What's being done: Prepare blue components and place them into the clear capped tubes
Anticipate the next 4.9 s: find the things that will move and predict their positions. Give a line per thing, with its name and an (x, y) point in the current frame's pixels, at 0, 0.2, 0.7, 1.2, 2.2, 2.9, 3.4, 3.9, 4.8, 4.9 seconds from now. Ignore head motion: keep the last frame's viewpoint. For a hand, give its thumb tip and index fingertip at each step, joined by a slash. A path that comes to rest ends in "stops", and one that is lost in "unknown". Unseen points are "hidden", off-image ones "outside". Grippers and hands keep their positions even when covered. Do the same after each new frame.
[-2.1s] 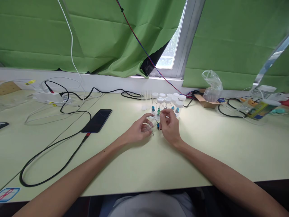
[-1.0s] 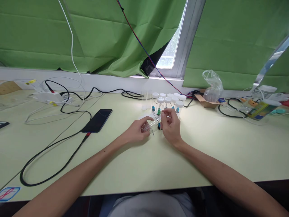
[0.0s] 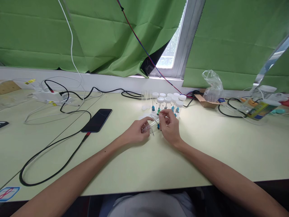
blue component with wire leads: (158, 126) (158, 126) (158, 128) (158, 126) (160, 123) (162, 121) (163, 120) (155, 119) (148, 123) (148, 123)
left hand: (147, 134)/(155, 121) (148, 134)/(155, 122) (150, 132)/(156, 123) (151, 131)/(156, 120) (150, 129)/(154, 120) (147, 131)/(154, 121) (148, 133)/(156, 122) (149, 129)/(154, 118) stops
right hand: (160, 115)/(160, 115) (160, 115)/(160, 115) (158, 117)/(158, 117) (159, 115)/(159, 116) (166, 111)/(166, 112) (170, 110)/(170, 110) (172, 109)/(172, 110) (169, 109)/(170, 110) (158, 113)/(156, 111) (159, 112)/(157, 112)

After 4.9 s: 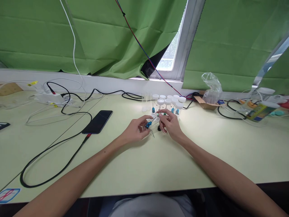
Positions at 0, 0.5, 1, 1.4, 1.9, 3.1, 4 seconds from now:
left hand: (150, 130)/(154, 120) (151, 132)/(156, 123) (153, 134)/(157, 124) (154, 134)/(157, 124) (154, 134)/(157, 124) (152, 132)/(154, 123) (151, 133)/(153, 124)
right hand: (159, 114)/(157, 114) (162, 111)/(163, 115) (162, 111)/(163, 116) (161, 112)/(163, 116) (160, 113)/(162, 117) (161, 113)/(156, 117) (159, 114)/(154, 119)

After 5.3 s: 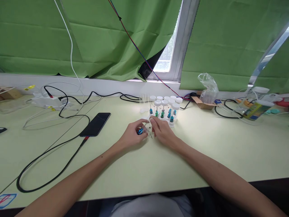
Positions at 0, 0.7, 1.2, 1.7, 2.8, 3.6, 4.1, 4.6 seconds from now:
clear plastic tube: (143, 130) (142, 129) (136, 119) (138, 123) (139, 123) (139, 123) (136, 122) (140, 124)
blue component with wire leads: (141, 131) (140, 131) (136, 122) (138, 125) (139, 125) (138, 124) (135, 124) (137, 127)
left hand: (147, 133)/(150, 124) (146, 133)/(150, 124) (144, 120)/(139, 113) (146, 122)/(143, 118) (146, 122)/(143, 118) (146, 123)/(143, 118) (144, 121)/(142, 116) (143, 127)/(145, 122)
right hand: (152, 120)/(150, 126) (152, 119)/(148, 124) (151, 124)/(149, 125) (151, 132)/(150, 132) (150, 133)/(151, 133) (152, 132)/(151, 135) (152, 125)/(150, 128) (157, 118)/(154, 119)

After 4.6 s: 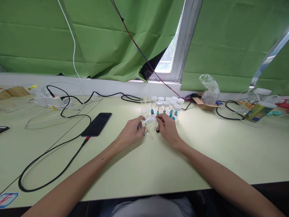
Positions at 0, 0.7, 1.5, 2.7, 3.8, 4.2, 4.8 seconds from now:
left hand: (144, 127)/(146, 123) (145, 130)/(147, 126) (147, 131)/(149, 126) (146, 122)/(143, 118) (148, 127)/(147, 122) (148, 127)/(148, 123) (149, 129)/(149, 124)
right hand: (159, 118)/(155, 119) (163, 113)/(163, 117) (156, 118)/(158, 122) (156, 125)/(155, 123) (156, 129)/(154, 128) stops

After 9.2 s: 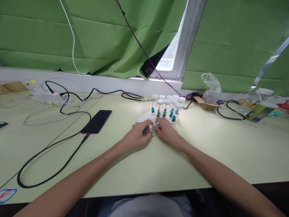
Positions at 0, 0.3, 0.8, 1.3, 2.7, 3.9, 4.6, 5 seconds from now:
clear plastic tube: (147, 129) (147, 129) (147, 129) (148, 129) (148, 129) (145, 125) stops
blue component with wire leads: (144, 131) (144, 131) (145, 131) (145, 132) (145, 132) (144, 126) (144, 124) (144, 123)
left hand: (151, 133)/(154, 128) (151, 133)/(154, 128) (152, 133)/(155, 128) (152, 133)/(155, 128) (152, 134)/(155, 128) (151, 125)/(149, 120) (151, 123)/(147, 120) (150, 122)/(147, 121)

